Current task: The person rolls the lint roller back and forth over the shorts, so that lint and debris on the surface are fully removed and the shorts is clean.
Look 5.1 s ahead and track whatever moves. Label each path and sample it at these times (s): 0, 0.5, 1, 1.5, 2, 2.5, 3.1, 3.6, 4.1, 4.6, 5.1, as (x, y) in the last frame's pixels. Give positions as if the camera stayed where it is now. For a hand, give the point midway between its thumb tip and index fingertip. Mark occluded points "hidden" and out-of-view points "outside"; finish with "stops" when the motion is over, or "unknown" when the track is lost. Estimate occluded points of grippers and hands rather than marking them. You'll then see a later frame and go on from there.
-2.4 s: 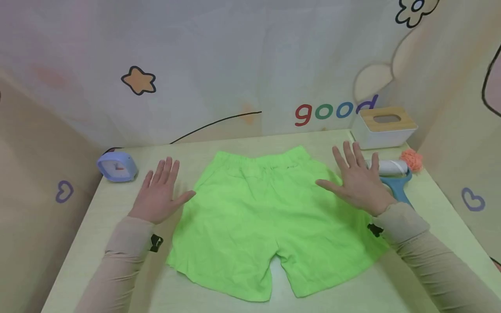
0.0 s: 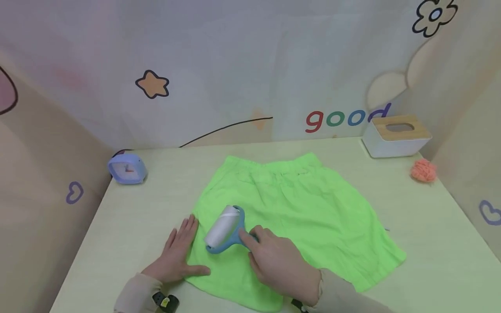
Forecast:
blue-handled lint roller: (227, 231) (212, 234) (236, 244) (266, 259) (252, 250) (240, 236) (228, 228) (254, 235) (283, 238) (237, 214) (228, 204)
right hand: (250, 237) (236, 241) (259, 250) (284, 260) (271, 255) (258, 246) (246, 237) (271, 241) (300, 242) (253, 222) (242, 213)

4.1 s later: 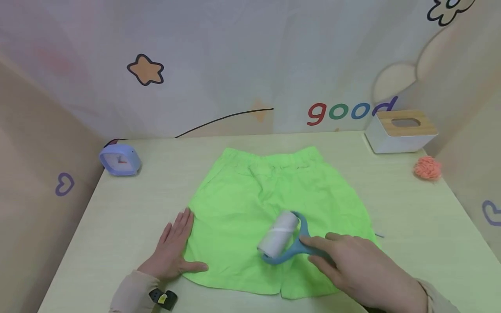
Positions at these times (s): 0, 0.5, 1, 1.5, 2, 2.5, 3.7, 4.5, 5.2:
blue-handled lint roller: (283, 237) (235, 212) (226, 201) (224, 191) (246, 208) (253, 212) (245, 190) (286, 218) (273, 193)
right hand: (300, 242) (251, 220) (240, 210) (238, 200) (261, 214) (268, 221) (260, 198) (299, 224) (285, 204)

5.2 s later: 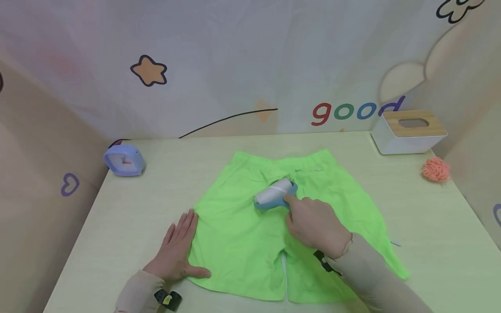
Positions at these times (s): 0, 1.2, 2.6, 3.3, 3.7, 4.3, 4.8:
blue-handled lint roller: (276, 195) (283, 196) (320, 232) (313, 216) (297, 194) (287, 173) (290, 177)
right hand: (289, 206) (296, 206) (336, 242) (326, 228) (309, 206) (297, 186) (301, 191)

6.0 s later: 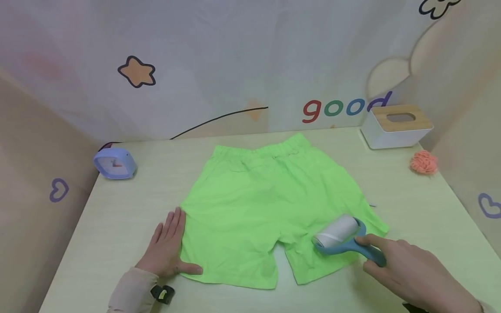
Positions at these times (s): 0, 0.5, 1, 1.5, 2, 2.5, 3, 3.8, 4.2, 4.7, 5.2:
blue-handled lint roller: (340, 235) (366, 245) (330, 195) (301, 165) (307, 171) (324, 191) (347, 216) (328, 194) (316, 182) (342, 210) (363, 237)
right hand: (356, 244) (386, 251) (343, 204) (311, 174) (318, 180) (336, 200) (359, 223) (339, 200) (329, 191) (354, 218) (378, 247)

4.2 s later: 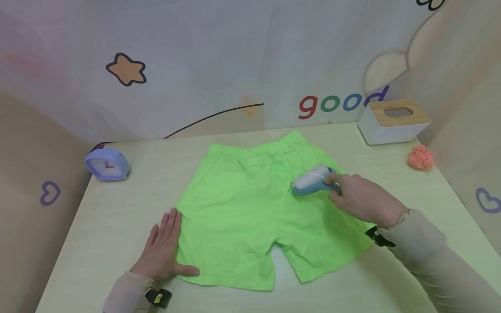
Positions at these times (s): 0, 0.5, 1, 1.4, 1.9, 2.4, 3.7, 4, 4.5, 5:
blue-handled lint roller: (312, 180) (339, 208) (361, 235) (352, 228) (326, 201) (311, 191) (340, 231) (345, 227) (320, 199) (223, 219)
right hand: (326, 189) (351, 216) (376, 245) (367, 234) (340, 209) (325, 198) (357, 238) (361, 230) (339, 207) (250, 219)

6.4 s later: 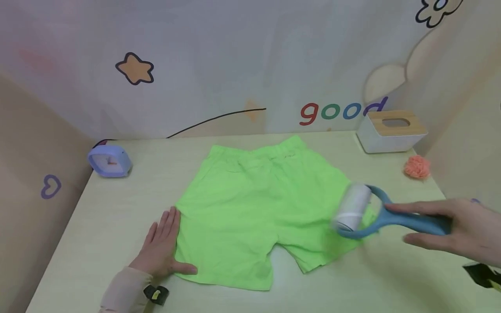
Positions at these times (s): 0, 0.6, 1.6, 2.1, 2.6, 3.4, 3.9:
blue-handled lint roller: (358, 210) (208, 186) (294, 202) (338, 213) (298, 200) (238, 187) (235, 187)
right hand: (381, 218) (228, 186) (312, 205) (355, 215) (316, 201) (256, 185) (252, 184)

